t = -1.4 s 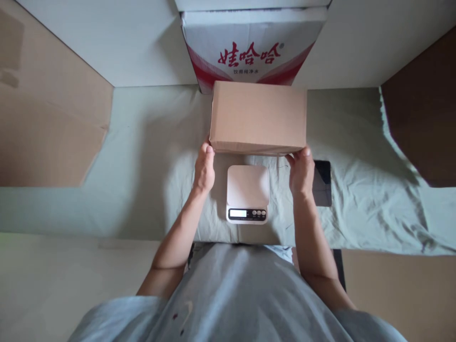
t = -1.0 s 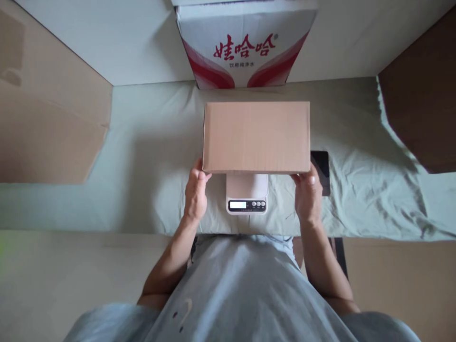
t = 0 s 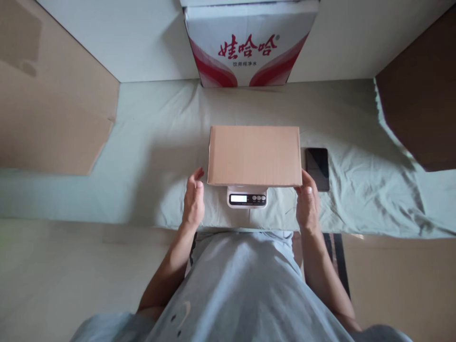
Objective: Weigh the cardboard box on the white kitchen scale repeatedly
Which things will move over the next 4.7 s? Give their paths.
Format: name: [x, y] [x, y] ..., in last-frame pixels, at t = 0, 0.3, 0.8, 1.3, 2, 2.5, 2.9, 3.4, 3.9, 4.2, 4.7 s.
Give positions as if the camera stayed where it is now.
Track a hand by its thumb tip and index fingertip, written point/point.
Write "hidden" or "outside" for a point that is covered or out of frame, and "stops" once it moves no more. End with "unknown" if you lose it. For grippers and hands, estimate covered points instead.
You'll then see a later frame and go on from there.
small brown cardboard box: [254, 156] [254, 156] [258, 150] [260, 105] [252, 120] [252, 120] [263, 92] [257, 154] stops
left hand: [198, 183]/[201, 170] [198, 185]/[201, 171] [208, 184]/[209, 168] [214, 129]/[214, 120] [206, 140]/[208, 138] [206, 143]/[210, 138] [208, 131]/[209, 115] [206, 183]/[208, 167] [201, 184]/[205, 168] [195, 177]/[202, 168] [198, 181]/[206, 173]
right hand: [310, 188]/[300, 171] [310, 189]/[300, 171] [308, 184]/[300, 165] [303, 132]/[299, 118] [292, 145]/[287, 138] [293, 143]/[288, 136] [308, 132]/[299, 119] [306, 189]/[297, 169] [306, 186]/[291, 169] [305, 180]/[289, 169] [306, 182]/[294, 169]

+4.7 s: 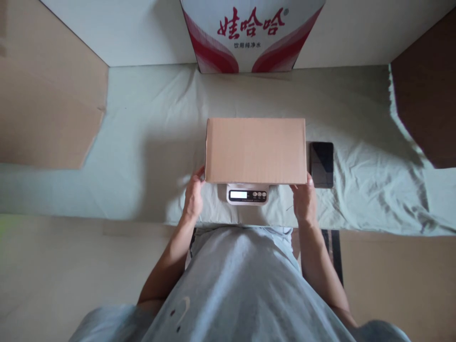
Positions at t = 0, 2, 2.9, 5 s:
small brown cardboard box: [256, 151] [253, 111] [257, 150] [264, 91]
left hand: [195, 177]/[204, 168] [205, 130]/[213, 126] [202, 177]/[205, 163] [206, 120]/[209, 111]
right hand: [310, 179]/[298, 165] [294, 135]/[285, 123] unknown

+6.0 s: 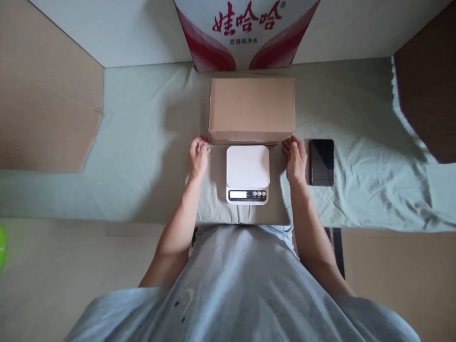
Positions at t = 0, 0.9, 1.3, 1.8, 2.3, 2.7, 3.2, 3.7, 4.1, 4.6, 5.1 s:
small brown cardboard box: [252, 110] [264, 104] [254, 146] [254, 149] [254, 149] [255, 150] [259, 101] [253, 110] [253, 110] [253, 110] [264, 117]
left hand: [206, 139]/[206, 136] [197, 142]/[206, 129] [200, 177]/[207, 164] [193, 179]/[202, 165] [196, 172]/[206, 164] [199, 178]/[206, 163] [205, 135]/[208, 120] [209, 127]/[214, 123] [205, 141]/[208, 139] [203, 133]/[211, 127] [192, 153]/[205, 137]
right hand: [293, 141]/[290, 136] [323, 146]/[304, 130] [303, 176]/[291, 164] [315, 178]/[297, 163] [309, 171]/[293, 163] [311, 181]/[301, 165] [299, 140]/[303, 118] [289, 132]/[289, 118] [292, 142]/[288, 135] [297, 133]/[289, 123] [317, 162]/[310, 139]

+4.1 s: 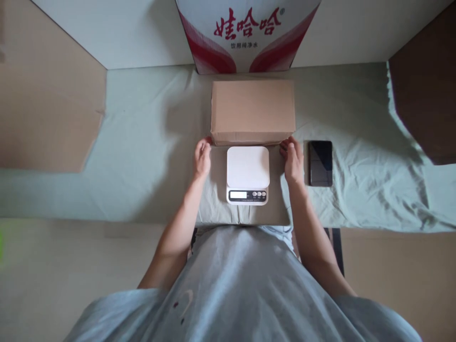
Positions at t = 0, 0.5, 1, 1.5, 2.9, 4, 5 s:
small brown cardboard box: [253, 112] [254, 112] [264, 118] [253, 152] [269, 95] [255, 114] [257, 134]
left hand: [207, 143]/[209, 140] [204, 134]/[212, 128] [194, 153]/[207, 138] [196, 179]/[206, 166] [209, 138]/[207, 120] [205, 141]/[210, 140] [202, 169]/[208, 153]
right hand: [292, 143]/[287, 137] [296, 135]/[288, 125] [316, 163]/[309, 140] [294, 188]/[295, 166] [312, 143]/[318, 118] [293, 145]/[287, 137] [310, 176]/[298, 155]

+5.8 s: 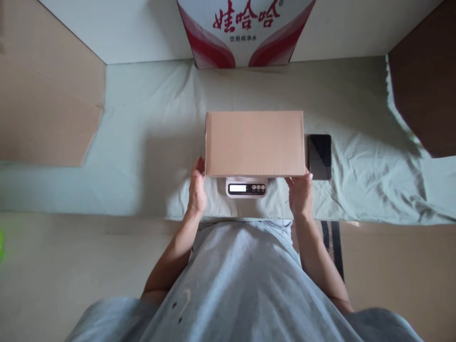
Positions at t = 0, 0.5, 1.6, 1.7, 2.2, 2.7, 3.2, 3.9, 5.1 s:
small brown cardboard box: [255, 143] [255, 143] [256, 100] [253, 105] [253, 106] [253, 106] [263, 84] [254, 140] [254, 143]
left hand: [194, 171]/[200, 157] [196, 169]/[203, 161] [209, 121]/[212, 113] [209, 122]/[213, 116] [205, 132]/[208, 128] [207, 132]/[209, 128] [199, 118]/[210, 110] [197, 173]/[205, 159] [194, 172]/[198, 156]
right hand: [313, 174]/[297, 158] [315, 172]/[297, 161] [304, 127]/[294, 113] [299, 128]/[289, 117] [301, 134]/[293, 127] [298, 133]/[291, 125] [314, 124]/[300, 110] [308, 180]/[295, 159] [317, 176]/[303, 155]

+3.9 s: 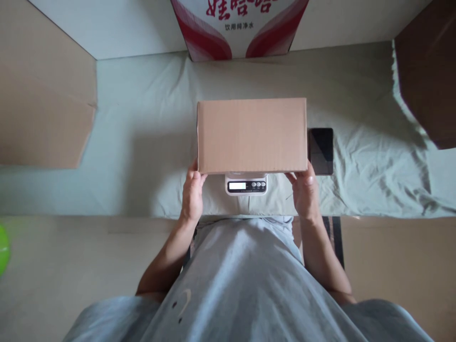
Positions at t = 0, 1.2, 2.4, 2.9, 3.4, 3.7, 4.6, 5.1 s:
small brown cardboard box: [252, 136] [253, 140] [251, 99] [252, 99] [250, 97] [260, 92] [253, 141] [253, 141]
left hand: [194, 172]/[202, 157] [191, 171]/[195, 154] [209, 117]/[210, 108] [199, 124]/[197, 115] [208, 114]/[211, 107] [201, 130]/[199, 109] [195, 172]/[193, 155] [197, 173]/[201, 160]
right hand: [310, 177]/[296, 154] [319, 173]/[304, 151] [296, 119]/[289, 105] [300, 123]/[295, 112] [296, 117]/[290, 101] [320, 135]/[311, 107] [307, 176]/[300, 156] [305, 173]/[295, 159]

